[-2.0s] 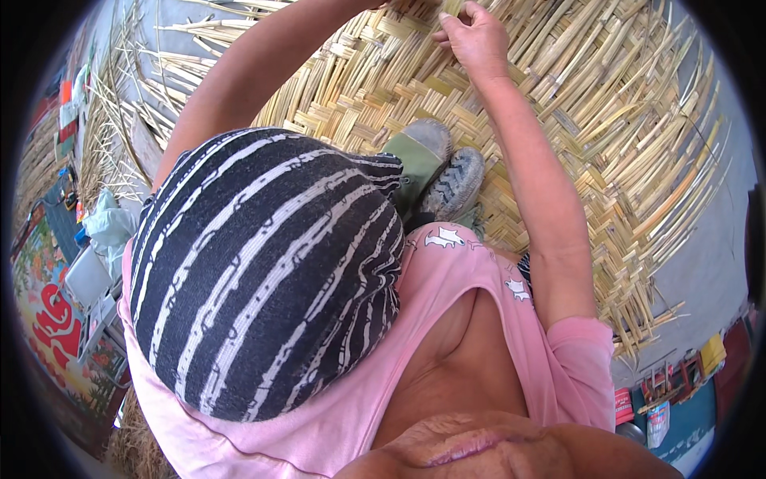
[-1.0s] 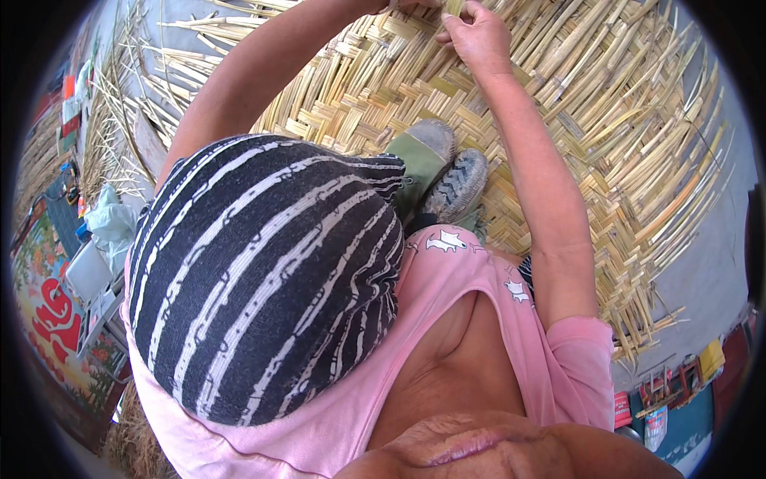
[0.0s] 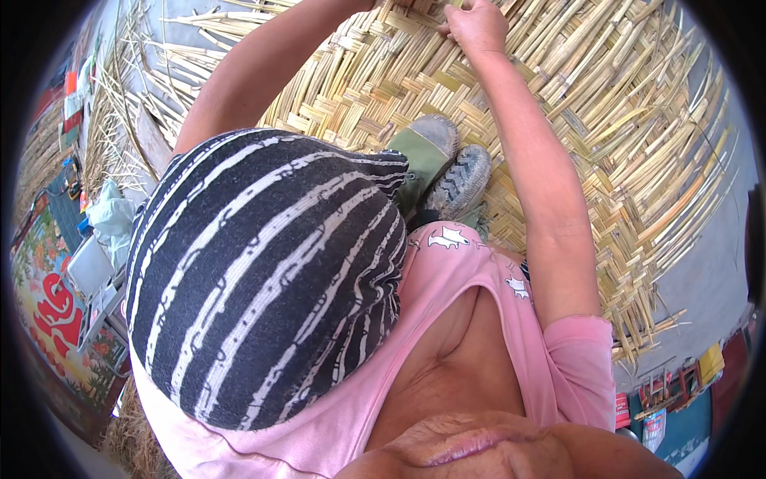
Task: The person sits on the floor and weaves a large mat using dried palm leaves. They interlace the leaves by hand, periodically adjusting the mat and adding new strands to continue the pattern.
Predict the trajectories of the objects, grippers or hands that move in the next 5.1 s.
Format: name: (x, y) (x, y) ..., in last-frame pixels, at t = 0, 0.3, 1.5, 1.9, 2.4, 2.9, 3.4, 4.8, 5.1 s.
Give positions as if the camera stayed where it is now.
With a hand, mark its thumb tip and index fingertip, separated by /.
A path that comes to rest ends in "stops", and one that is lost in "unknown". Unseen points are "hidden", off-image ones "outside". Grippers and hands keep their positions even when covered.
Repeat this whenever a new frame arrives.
flat dried palm leaf strip: (456, 4) hidden hidden outside outside outside outside hidden hidden
right hand: (456, 9)/(455, 10) (445, 13)/(446, 6) (454, 41)/(441, 20) (455, 42)/(446, 26) outside outside outside outside outside

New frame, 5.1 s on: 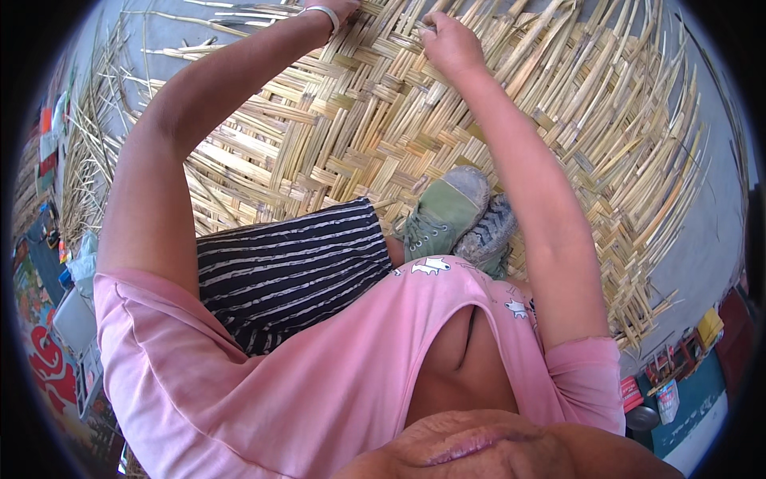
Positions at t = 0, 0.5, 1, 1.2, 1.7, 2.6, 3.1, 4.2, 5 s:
flat dried palm leaf strip: hidden hidden (336, 12) (296, 6) (277, 2) hidden hidden hidden hidden
left hand: (360, 5)/outside (369, 11)/(354, 2) (305, 6)/(291, 6) (228, 13)/(217, 14) (185, 9)/outside (379, 187)/(399, 170) (421, 190)/(441, 178) (427, 178)/(449, 165) (429, 182)/(451, 169)
right hand: (421, 29)/(425, 18) (431, 58)/(421, 45) (426, 69)/(420, 47) (432, 88)/(421, 64) (579, 234)/(585, 217) (513, 361)/(516, 362) (497, 375)/(499, 380) (494, 379)/(492, 381) (515, 381)/(513, 375)

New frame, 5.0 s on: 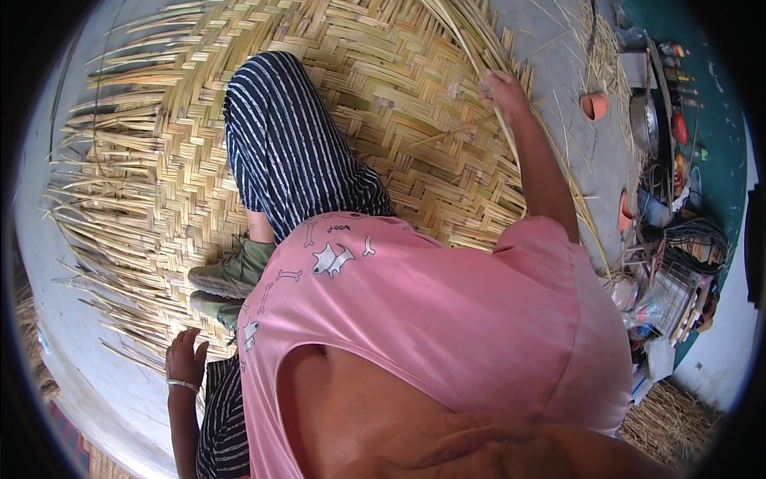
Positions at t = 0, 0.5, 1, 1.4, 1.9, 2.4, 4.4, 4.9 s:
bunch of long dried palm leaves: (476, 54) (468, 34) outside outside (126, 256) (183, 251) (211, 142) (204, 127)
left hand: (204, 345)/(196, 331) (206, 348)/(198, 333) (208, 343)/(200, 329) (208, 342)/(200, 330) (97, 333)/(114, 279) (113, 314)/(116, 303) (172, 374)/(177, 374) (160, 364)/(168, 362)
right hand: (486, 72)/(480, 75) (467, 59)/(461, 65) (483, 26)/(484, 20) outside (174, 276)/(162, 263) (218, 267)/(222, 256) unknown

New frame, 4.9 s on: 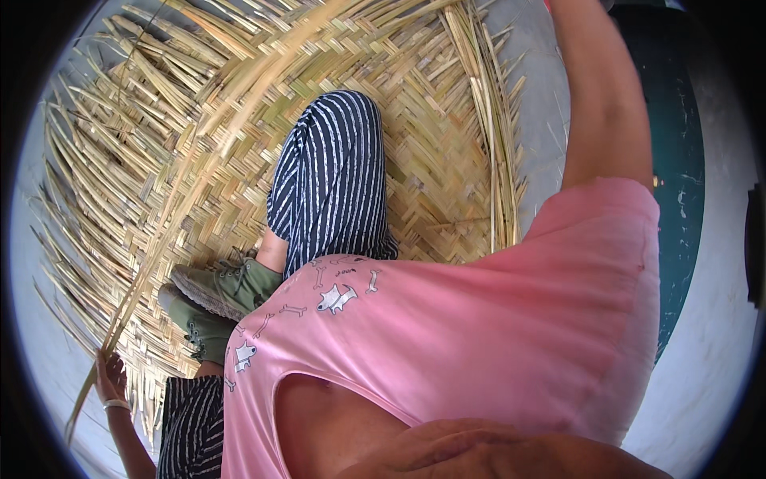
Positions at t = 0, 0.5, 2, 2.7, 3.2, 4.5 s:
bunch of long dried palm leaves: (233, 120) (212, 157) (198, 188) stops
long thin dried palm leaf strip: hidden (483, 115) (173, 260) (116, 234) (138, 216) (153, 280)
left hand: (98, 351)/(104, 350) (119, 340)/(141, 343) (64, 246)/(73, 233) (48, 316)/(48, 308) (102, 314)/(103, 303) (121, 310)/(131, 301)
right hand: outside (482, 130)/(489, 126) (298, 215)/(262, 213) (467, 101)/(458, 97) outside (161, 266)/(162, 258)

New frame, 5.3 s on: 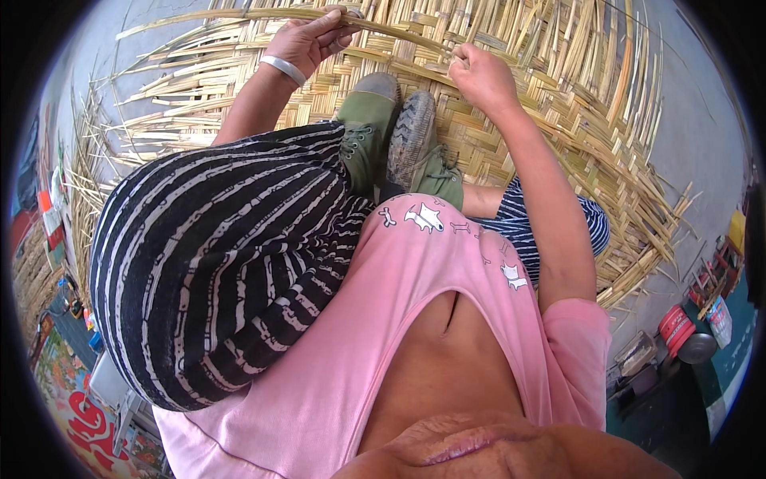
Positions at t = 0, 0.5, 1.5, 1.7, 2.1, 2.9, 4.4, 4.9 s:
long thin dried palm leaf strip: (405, 35) (414, 18) (404, 29) (392, 51) (379, 33) (360, 6) (407, 4) outside
left hand: (328, 14)/(339, 13) (346, 11)/(352, 9) (329, 11)/(336, 10) (345, 27)/(350, 29) (356, 19)/(357, 21) outside outside outside
right hand: (457, 63)/(456, 61) (463, 25)/(469, 22) (481, 46)/(478, 41) (461, 64)/(456, 56) (398, 52)/(390, 61) (389, 35)/(384, 39) (405, 27)/(403, 31) (406, 10)/(404, 13)

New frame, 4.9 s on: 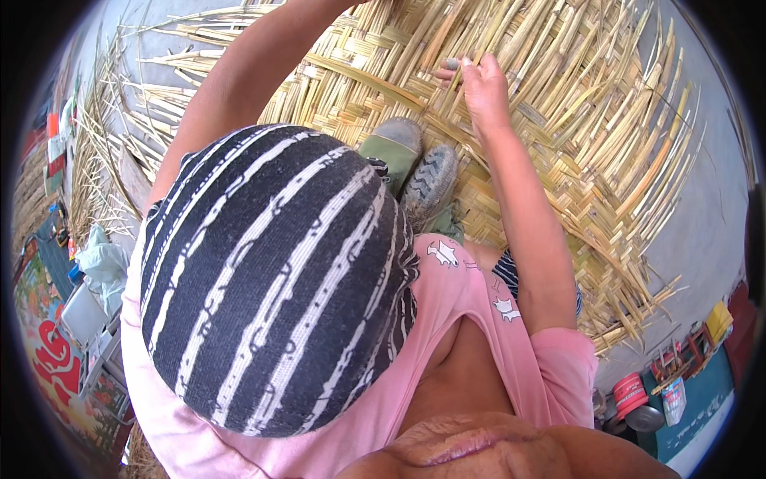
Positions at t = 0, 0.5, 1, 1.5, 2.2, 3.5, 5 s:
long thin dried palm leaf strip: (469, 38) outside outside outside outside (441, 15) (369, 12)
left hand: outside outside outside outside outside outside (348, 4)/(355, 7)
right hand: (463, 57)/(459, 57) (445, 22)/(444, 21) (436, 10)/(432, 11) (438, 6)/(438, 10) (437, 8)/(443, 18) (444, 20)/(442, 19) (407, 21)/(409, 16)

